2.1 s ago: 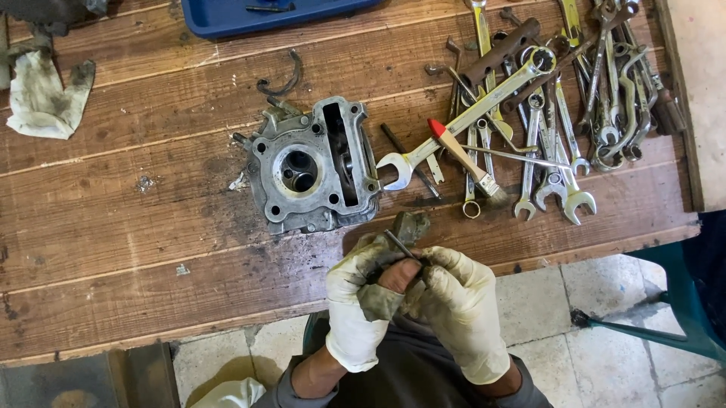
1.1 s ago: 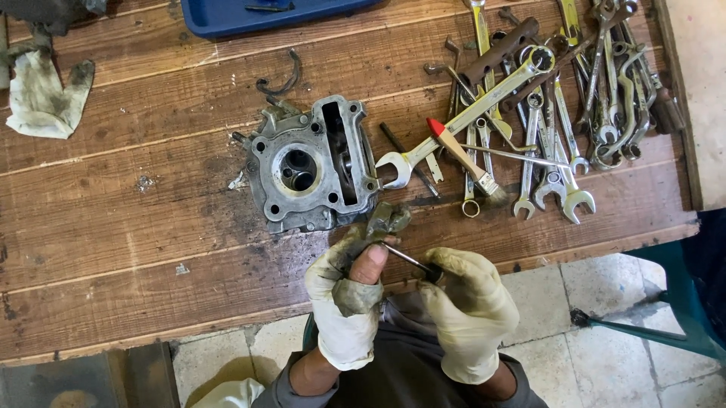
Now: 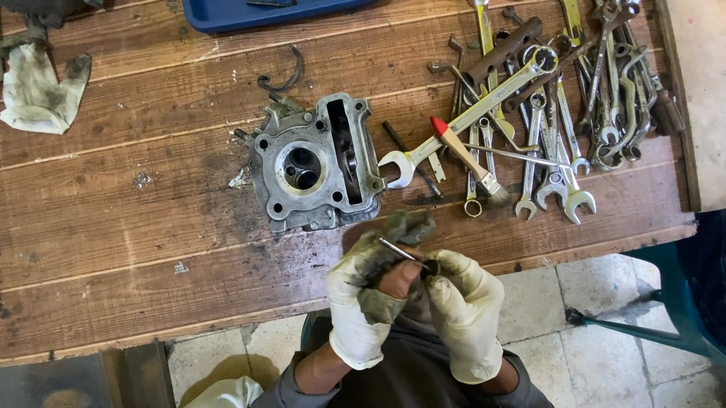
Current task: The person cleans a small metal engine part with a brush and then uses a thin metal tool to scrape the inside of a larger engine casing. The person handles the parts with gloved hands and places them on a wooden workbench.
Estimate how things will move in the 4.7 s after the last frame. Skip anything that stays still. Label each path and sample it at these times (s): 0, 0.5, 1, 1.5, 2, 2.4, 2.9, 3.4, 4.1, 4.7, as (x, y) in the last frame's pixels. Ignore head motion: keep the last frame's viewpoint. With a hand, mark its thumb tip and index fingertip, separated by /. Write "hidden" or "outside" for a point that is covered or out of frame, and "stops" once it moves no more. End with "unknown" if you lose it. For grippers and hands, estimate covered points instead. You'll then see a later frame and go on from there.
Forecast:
small metal engine valve: (411, 257) (405, 254) (405, 263) (400, 262) (400, 265) (401, 258) (399, 259) (402, 260) (400, 266) (392, 261)
left hand: (417, 261)/(413, 240) (414, 257)/(411, 254) (396, 256)/(397, 243) (389, 253)/(388, 247) (374, 252)/(372, 234) (376, 254)/(388, 239) (374, 251)/(385, 242) (378, 254)/(388, 243) (383, 255)/(384, 244) (376, 256)/(374, 243)
right hand: (435, 284)/(439, 256) (419, 284)/(436, 252) (422, 292)/(426, 251) (399, 285)/(419, 253) (424, 285)/(426, 260) (425, 280)/(428, 255) (421, 282)/(425, 255) (426, 283)/(423, 258) (425, 277)/(402, 271) (393, 286)/(405, 249)

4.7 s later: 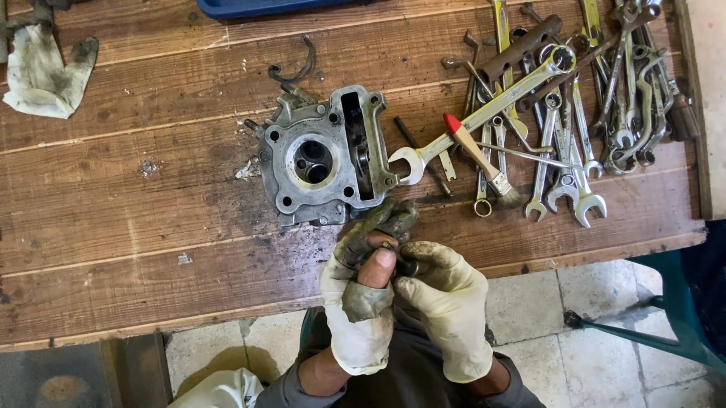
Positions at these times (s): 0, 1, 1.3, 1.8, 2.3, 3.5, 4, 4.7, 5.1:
small metal engine valve: (400, 260) (415, 258) (416, 257) (416, 259) (407, 258) (407, 262) (407, 267) (399, 259) (405, 262)
left hand: (387, 255)/(385, 241) (383, 253)/(380, 228) (384, 249)/(379, 223) (373, 257)/(372, 228) (405, 265)/(397, 248) (392, 260)/(389, 228) (401, 263)/(400, 235) (416, 263)/(415, 250) (387, 255)/(386, 238)
right hand: (400, 285)/(413, 248) (445, 273)/(435, 251) (442, 274)/(439, 240) (447, 271)/(447, 245) (427, 278)/(434, 247) (434, 277)/(427, 254) (437, 270)/(418, 259) (426, 289)/(437, 254) (435, 283)/(438, 251)

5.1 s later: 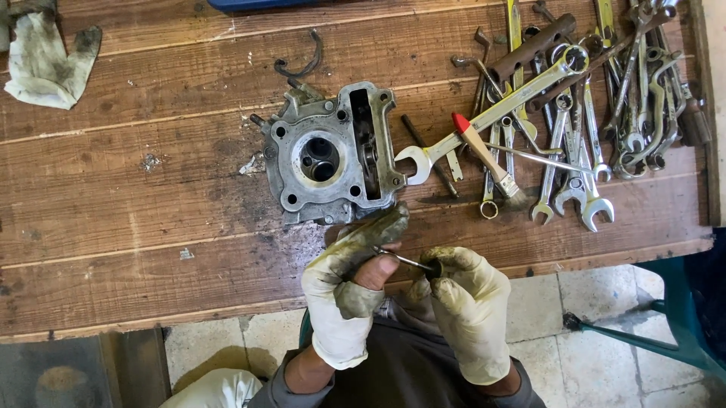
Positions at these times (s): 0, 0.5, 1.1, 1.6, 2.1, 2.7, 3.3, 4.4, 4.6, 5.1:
small metal engine valve: (412, 263) (409, 262) (407, 262) (410, 265) (403, 258) (405, 262) (424, 265) (452, 224) (440, 238) (427, 245)
left hand: (395, 256)/(394, 239) (394, 262)/(393, 237) (387, 254)/(390, 232) (394, 258)/(396, 233) (421, 270)/(422, 248) (387, 252)/(391, 236) (345, 273)/(350, 257) (359, 235)/(256, 146) (356, 233)/(264, 163) (342, 242)/(274, 161)
right hand: (441, 285)/(445, 252) (443, 280)/(436, 254) (433, 288)/(428, 259) (444, 281)/(429, 270) (437, 277)/(427, 261) (422, 287)/(432, 255) (451, 293)/(464, 253) (468, 255)/(491, 221) (461, 266)/(477, 237) (449, 262)/(463, 245)

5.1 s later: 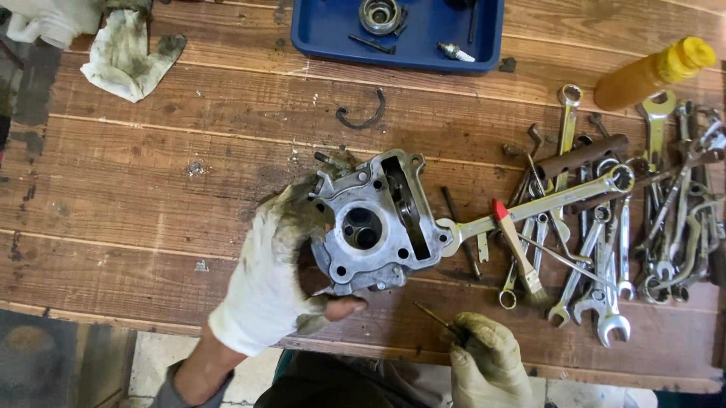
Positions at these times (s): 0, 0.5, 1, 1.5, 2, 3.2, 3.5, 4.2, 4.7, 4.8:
small metal engine valve: (440, 322) (430, 322) (430, 320) (429, 318) (443, 339) (365, 254) (365, 253) (363, 252) (366, 249) (366, 247)
left hand: (364, 309)/(321, 217) (340, 322)/(357, 215) (359, 335)/(343, 213) (353, 310)/(326, 201) (369, 310)/(306, 203) (378, 310)/(302, 220) (372, 309)/(298, 217) (377, 309)/(301, 218) (369, 306)/(301, 218) (370, 305)/(302, 221)
right hand: (458, 346)/(477, 334) (449, 348)/(468, 330) (445, 342)/(463, 327) (448, 340)/(467, 323) (467, 365)/(484, 343) (366, 281)/(388, 262) (367, 275)/(385, 260) (359, 263)/(377, 254) (358, 253)/(378, 242) (354, 254)/(379, 236)

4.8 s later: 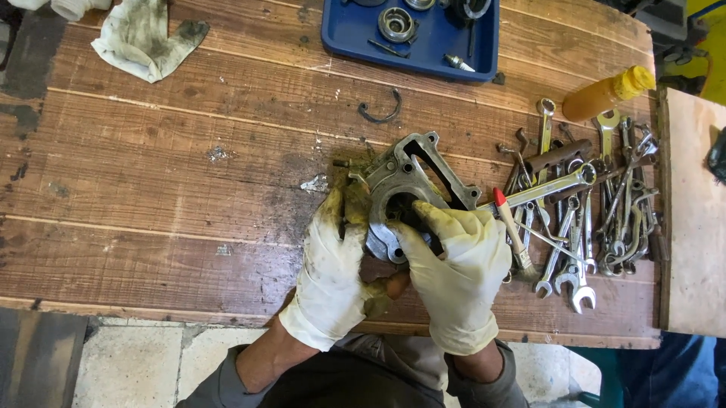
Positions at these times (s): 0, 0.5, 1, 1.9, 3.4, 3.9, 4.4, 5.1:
gray metal engine cylinder head: (411, 197) (408, 201) (412, 199) (411, 200) (419, 205) (435, 223) (448, 240) (446, 239)
left hand: (403, 275)/(357, 192) (398, 259)/(339, 203) (400, 227)/(358, 176) (390, 219)/(356, 167) (396, 214)/(356, 155) (420, 238)/(384, 175) (428, 264)/(400, 210) (423, 265)/(394, 210)
right hand: (396, 225)/(422, 207) (432, 210)/(454, 158) (419, 208)/(444, 158) (424, 203)/(440, 160) (440, 219)/(482, 179) (450, 263)/(492, 229) (453, 289)/(495, 255) (452, 286)/(495, 253)

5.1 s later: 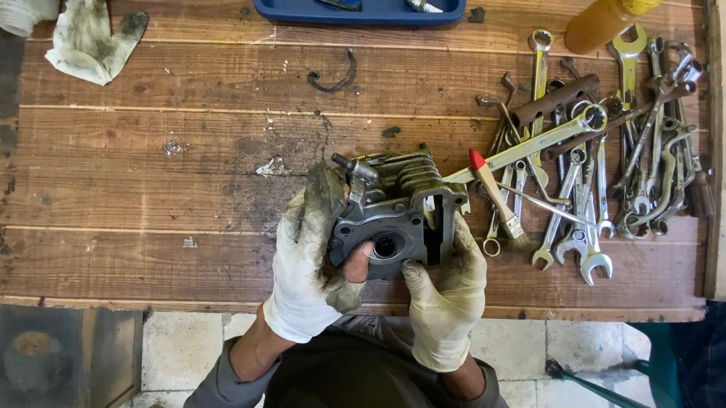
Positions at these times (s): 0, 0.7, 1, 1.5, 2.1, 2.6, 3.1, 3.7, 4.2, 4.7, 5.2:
gray metal engine cylinder head: (397, 215) (379, 199) (367, 170) (368, 170) (369, 170) (370, 171) (371, 174) (370, 173) (371, 177) stops
left hand: (365, 247)/(321, 191) (348, 211)/(309, 145) (338, 169)/(309, 108) (345, 163)/(312, 108) (347, 166)/(314, 108) (346, 166)/(310, 110) (347, 178)/(300, 121) (346, 177)/(304, 119) (349, 181)/(303, 123) (346, 178)/(302, 122) (349, 177)/(308, 120)
right hand: (408, 266)/(460, 226) (416, 263)/(444, 200) (386, 238)/(413, 171) (380, 223)/(408, 170) (410, 227)/(396, 163) (406, 178)/(398, 173) (405, 185)/(399, 161) (405, 166)/(392, 154) (400, 170)/(395, 153) (405, 179)/(406, 166) (404, 184)/(397, 157)

